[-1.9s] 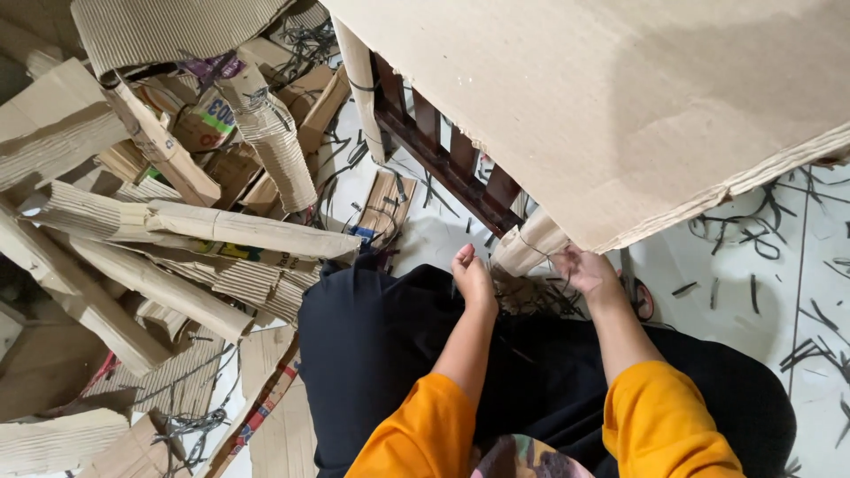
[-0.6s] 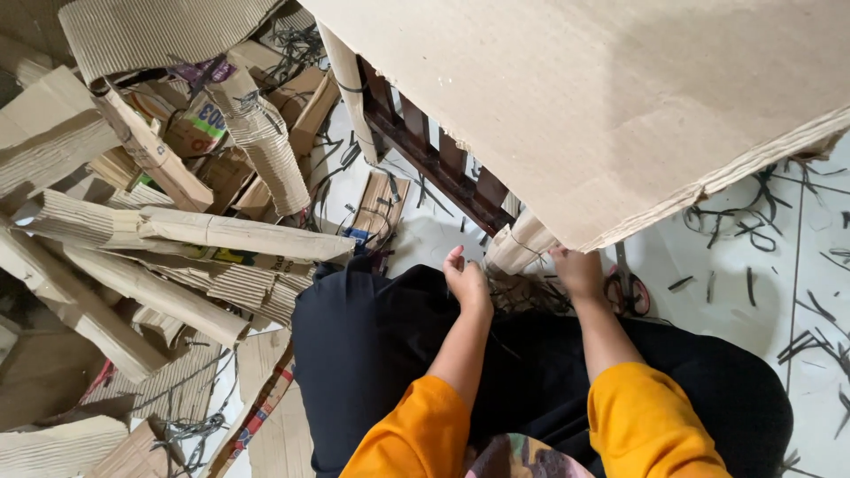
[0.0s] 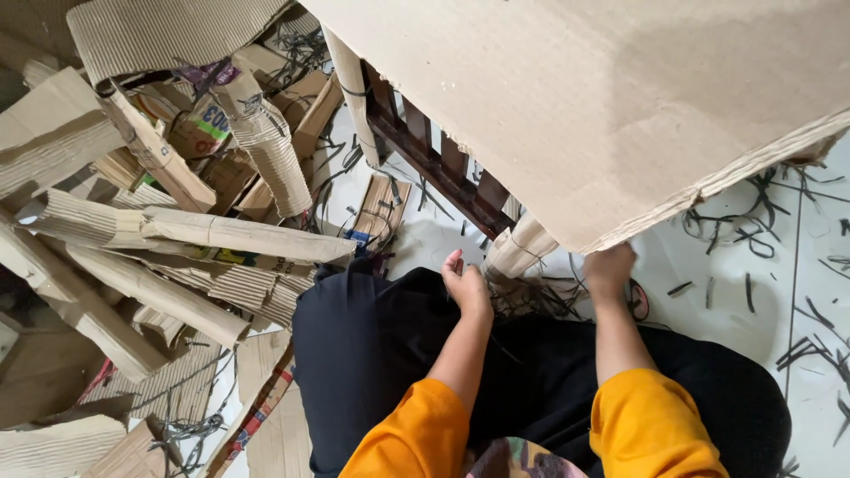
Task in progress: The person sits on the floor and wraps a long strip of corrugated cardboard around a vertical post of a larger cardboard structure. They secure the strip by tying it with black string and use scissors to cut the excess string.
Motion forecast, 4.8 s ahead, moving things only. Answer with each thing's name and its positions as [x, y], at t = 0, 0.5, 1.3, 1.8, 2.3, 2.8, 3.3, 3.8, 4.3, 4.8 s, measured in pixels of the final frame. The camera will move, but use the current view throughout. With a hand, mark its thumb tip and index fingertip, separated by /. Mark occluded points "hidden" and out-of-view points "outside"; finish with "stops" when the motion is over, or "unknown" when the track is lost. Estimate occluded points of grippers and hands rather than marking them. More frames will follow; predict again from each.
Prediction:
black string: [529, 254] [526, 252] [529, 253] [520, 266] [475, 275] [455, 269] [457, 266] [488, 284] [603, 300] [510, 308]
left hand: [471, 270]/[458, 252] [478, 266]/[467, 252] [474, 268]/[460, 252] [476, 271]/[460, 253] [463, 267]/[446, 250] [469, 268]/[452, 251] [471, 268]/[455, 251] [497, 289]/[487, 280] [617, 297]/[621, 302] [543, 332]/[548, 310]
right hand: [586, 242]/[594, 247] [589, 243]/[592, 247] [540, 252]/[545, 246] [585, 251]/[578, 248] [585, 241]/[581, 240] [625, 256]/[627, 260] [614, 226]/[621, 234] [669, 230]/[681, 244] [680, 255]/[686, 274] [654, 228]/[650, 222]

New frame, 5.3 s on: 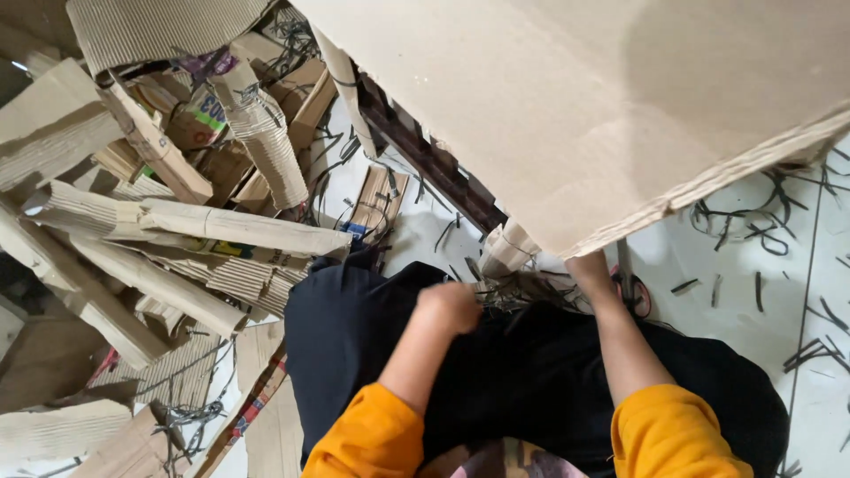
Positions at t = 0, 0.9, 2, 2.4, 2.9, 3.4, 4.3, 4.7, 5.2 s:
black string: [489, 285] [508, 272] [507, 296] [501, 295] [500, 294] [501, 296] [512, 277] [527, 287] [511, 287]
left hand: [484, 310]/[470, 306] [452, 273]/[452, 273] [502, 284]/[500, 280] [502, 287]/[490, 274] [489, 298]/[485, 276] [493, 292]/[496, 288] [496, 306]/[490, 298] [519, 291]/[517, 288] [506, 277]/[502, 281]
right hand: [564, 223]/[573, 228] [549, 266]/[555, 273] [507, 311]/[506, 313] [504, 294]/[496, 295] [506, 289]/[500, 288] [506, 294]/[501, 289] [531, 267]/[529, 268] [542, 284]/[541, 276] [512, 294]/[514, 292]

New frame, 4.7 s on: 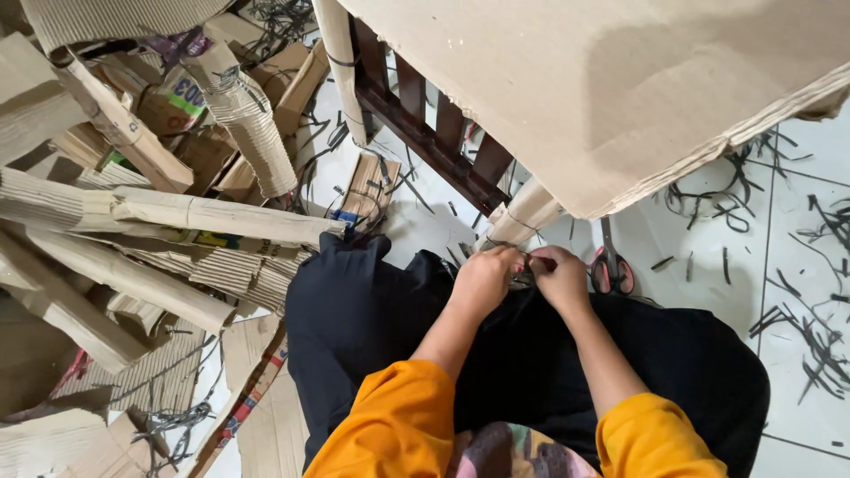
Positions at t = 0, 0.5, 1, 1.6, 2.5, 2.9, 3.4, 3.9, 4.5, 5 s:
black and pink scissors: [610, 260] [610, 260] [610, 260] [610, 260] [610, 260] [610, 260] [595, 253] [594, 300] [557, 287] [567, 285]
black string: [523, 264] [511, 263] [511, 255] [509, 259] [507, 262] [512, 273] [500, 261] [491, 259] [479, 259] [479, 259]
left hand: [519, 267]/[516, 264] [504, 254]/[502, 257] [508, 258]/[502, 255] [504, 264]/[494, 249] [488, 268]/[494, 265] [510, 270]/[506, 264] [497, 272]/[504, 278] [484, 273]/[489, 278] [491, 274]/[490, 274] [488, 280]/[487, 276]
right hand: [536, 261]/[535, 254] [514, 268]/[515, 266] [515, 251]/[523, 248] [517, 257]/[513, 255] [519, 262]/[530, 253] [515, 279]/[525, 273] [592, 266]/[606, 266] [597, 319]/[612, 314] [564, 304]/[576, 322] [575, 305]/[585, 314]

